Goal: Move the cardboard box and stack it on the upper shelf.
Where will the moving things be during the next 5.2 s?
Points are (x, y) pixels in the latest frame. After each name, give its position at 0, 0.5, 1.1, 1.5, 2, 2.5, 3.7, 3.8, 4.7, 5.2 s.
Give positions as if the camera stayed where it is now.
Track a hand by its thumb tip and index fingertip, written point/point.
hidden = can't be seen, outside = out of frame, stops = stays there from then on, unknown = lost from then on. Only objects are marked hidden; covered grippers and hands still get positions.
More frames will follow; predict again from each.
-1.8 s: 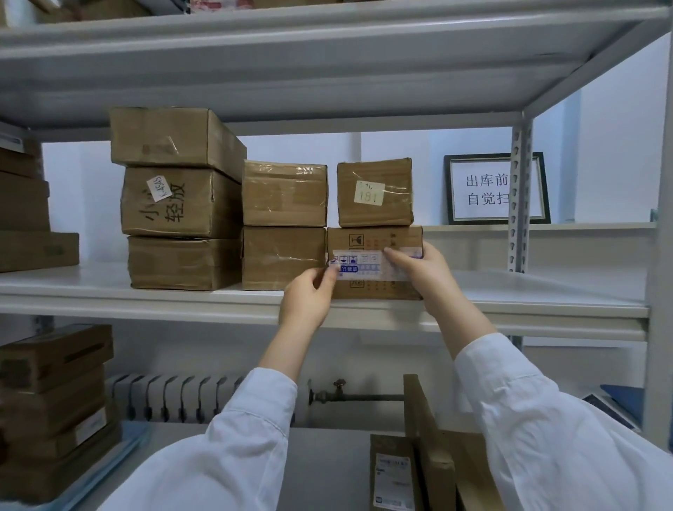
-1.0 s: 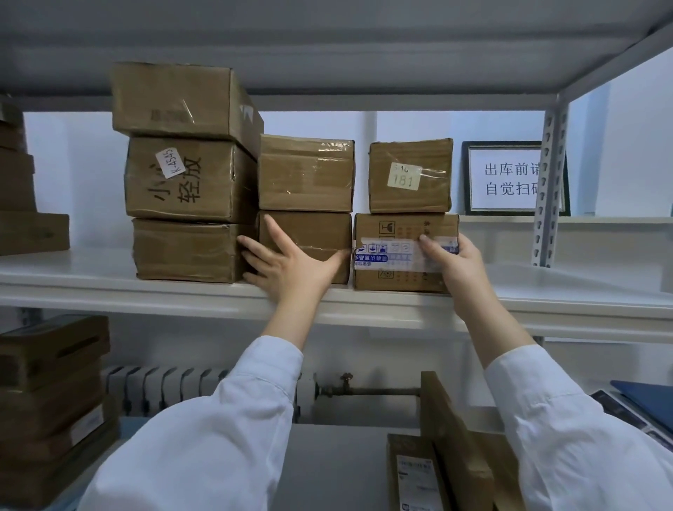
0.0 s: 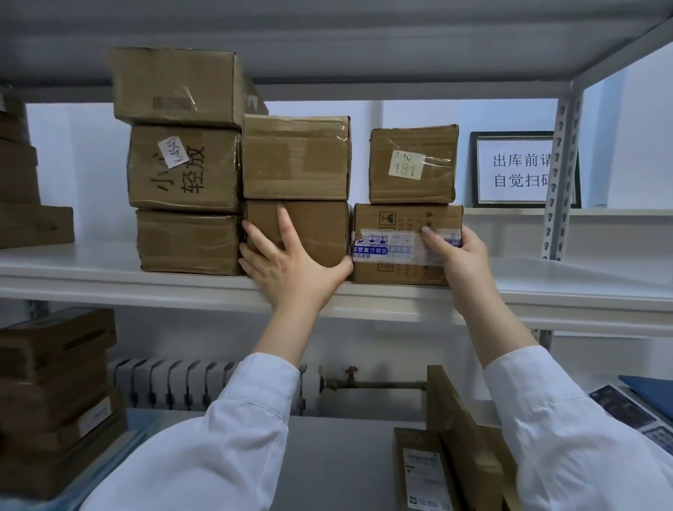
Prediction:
light brown box with clear tape: (297, 158) (288, 155) (278, 157) stops
small box with 181 sticker: (412, 165) (412, 165) (414, 168) (396, 166) (385, 166) (391, 172) stops
oblong box with white shipping label: (425, 472) (425, 472) (425, 472) (425, 472) (425, 472) (425, 472) (425, 494) (425, 493) (403, 496) (387, 443)
left hand: (349, 254)/(276, 204) (345, 255)/(275, 204) (355, 251)/(279, 197) (357, 242)/(288, 190) (360, 240)/(299, 185) (356, 273)/(333, 246) (398, 435)/(399, 441) (400, 447)/(393, 454) (407, 462)/(387, 474) (357, 399)/(346, 398)
right hand: (424, 229)/(425, 223) (417, 230)/(419, 222) (418, 179)/(451, 162) (415, 178)/(406, 173) (408, 176)/(408, 166) (444, 228)/(434, 231) (403, 447)/(429, 445) (405, 457)/(432, 456) (410, 470)/(411, 481) (420, 397)/(453, 410)

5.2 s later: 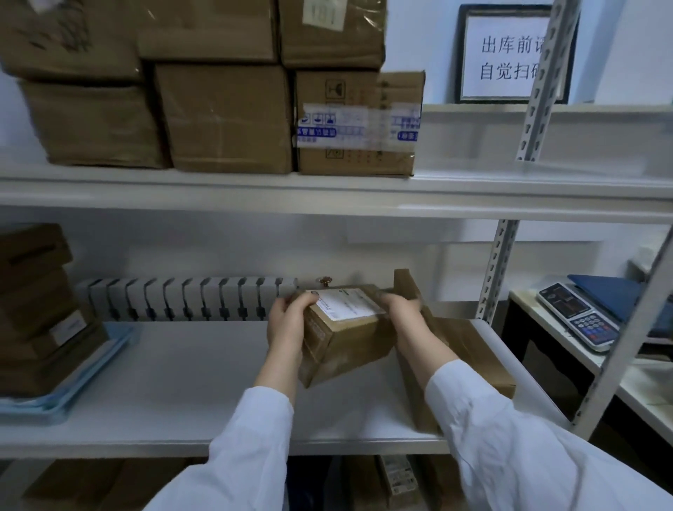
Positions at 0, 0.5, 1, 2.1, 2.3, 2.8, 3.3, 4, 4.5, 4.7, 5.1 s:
oblong box with white shipping label: (347, 332) (319, 268) (308, 206) outside outside outside outside outside stops
left hand: (316, 294)/(307, 295) (268, 222)/(256, 228) (197, 132)/(218, 141) outside outside outside outside outside outside (327, 68)/(348, 53) (370, 180)/(390, 172)
right hand: (379, 292)/(411, 303) (383, 235)/(372, 253) (420, 175)/(412, 196) outside outside outside outside outside (425, 25)/(407, 32) (423, 100)/(413, 110) (413, 214)/(407, 223)

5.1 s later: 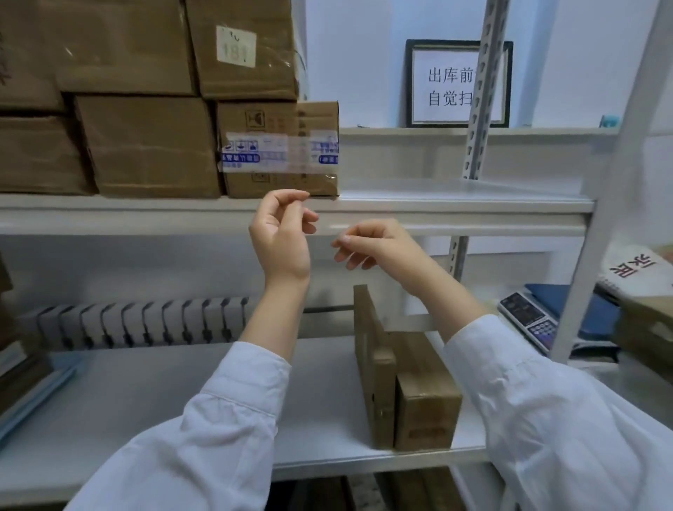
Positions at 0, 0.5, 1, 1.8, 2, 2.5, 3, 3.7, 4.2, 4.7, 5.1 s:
flat cardboard box with shipping label: (373, 363) (373, 363) (376, 356) (283, 369) (261, 370) (211, 326) (212, 243) (324, 82) (366, 74) (370, 94) (368, 98)
left hand: (293, 204)/(307, 197) (339, 280)/(349, 273) (381, 356)/(362, 350) (213, 306)/(213, 306) (187, 301)/(185, 304) (98, 242)/(135, 224) (79, 136)/(94, 134) outside (428, 65)/(376, 29) (404, 83)/(371, 47) (393, 85)/(358, 60)
right hand: (338, 235)/(331, 244) (368, 289)/(371, 283) (387, 307)/(375, 341) (344, 296)/(359, 310) (371, 276)/(357, 302) (393, 236)/(362, 264) (369, 163)/(410, 151) (379, 146)/(403, 117) (384, 129)/(359, 144) (387, 112)/(361, 110) (354, 160)/(358, 114)

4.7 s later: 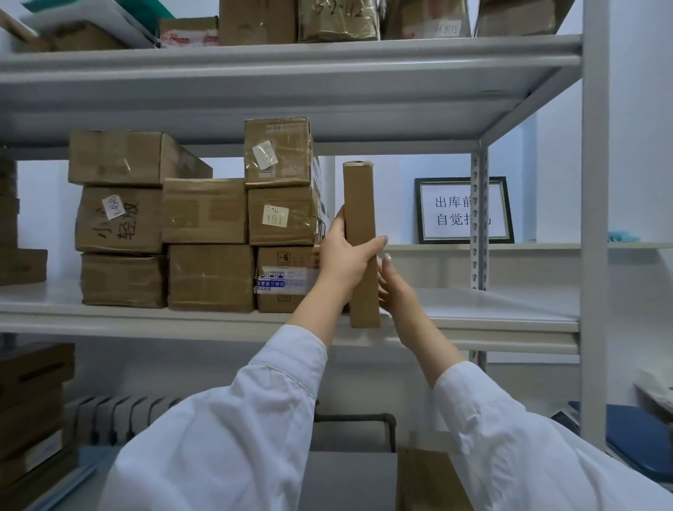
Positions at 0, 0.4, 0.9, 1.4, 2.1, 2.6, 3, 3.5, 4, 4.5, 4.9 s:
red-printed box with 26-16 label: (431, 482) (431, 482) (431, 482) (431, 482) (431, 482) (431, 482) outside (432, 508) (385, 453) (327, 453) (340, 375)
left hand: (384, 239)/(362, 215) (379, 238)/(356, 219) (330, 254)/(342, 236) (334, 258)/(340, 224) (369, 309)/(382, 304) (386, 406)/(393, 399) (426, 495)/(425, 502) (435, 469)/(397, 487) (368, 435)/(343, 429) (294, 366)/(309, 351) (289, 293)/(302, 295)
right hand: (376, 255)/(359, 251) (354, 286)/(359, 252) (350, 284)/(351, 257) (350, 285)/(352, 256) (391, 318)/(382, 331) (440, 416)/(437, 418) (452, 499)/(466, 509) (433, 458)/(439, 474) (390, 403)/(400, 402) (395, 333)/(390, 366) (422, 284)/(410, 303)

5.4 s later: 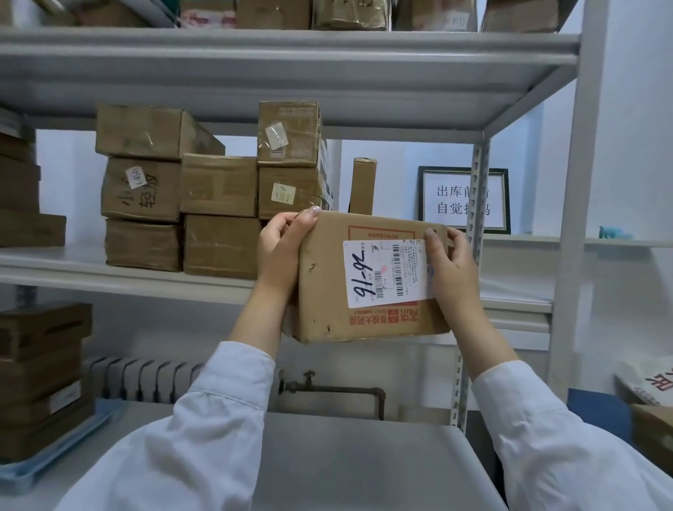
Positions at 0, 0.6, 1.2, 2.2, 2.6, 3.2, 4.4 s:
flat cardboard box with shipping label: (362, 190) (362, 190) (362, 190) (357, 221) stops
red-printed box with 26-16 label: (373, 277) (406, 260) (414, 247) (403, 248) (405, 247) (402, 246) (417, 245)
left hand: (318, 210)/(316, 225) (448, 205)/(386, 197) (375, 228)/(354, 211) (354, 260)/(337, 231) (348, 259)/(330, 235) (352, 258)/(332, 235) (394, 260)/(381, 263)
right hand: (428, 228)/(435, 224) (416, 267)/(434, 230) (442, 244)/(433, 232) (420, 248)/(438, 245) (415, 248)/(439, 243) (397, 250)/(450, 241) (428, 222)/(436, 216)

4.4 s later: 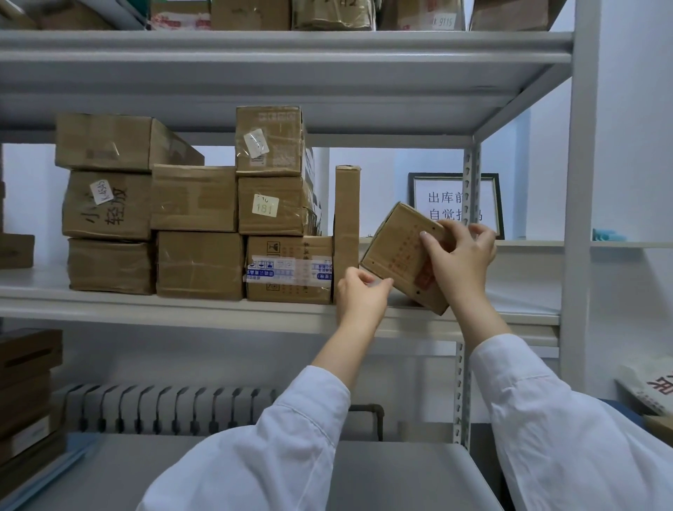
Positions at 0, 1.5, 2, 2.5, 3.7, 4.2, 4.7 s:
flat cardboard box with shipping label: (346, 234) (350, 232) (352, 230) (366, 253) (407, 296) stops
red-printed box with 26-16 label: (414, 258) (408, 273) (411, 270) (416, 220) (380, 247) stops
left hand: (389, 275)/(375, 279) (359, 279)/(330, 265) (367, 278)/(336, 265) (414, 272)/(369, 269) (388, 305)/(389, 311) (355, 284)/(369, 312) (345, 279)/(365, 305)
right hand: (424, 232)/(432, 225) (416, 268)/(456, 242) (402, 290)/(402, 223) (398, 255)/(427, 184) (365, 278)/(347, 219) (396, 252)/(436, 223) (418, 269)/(434, 274)

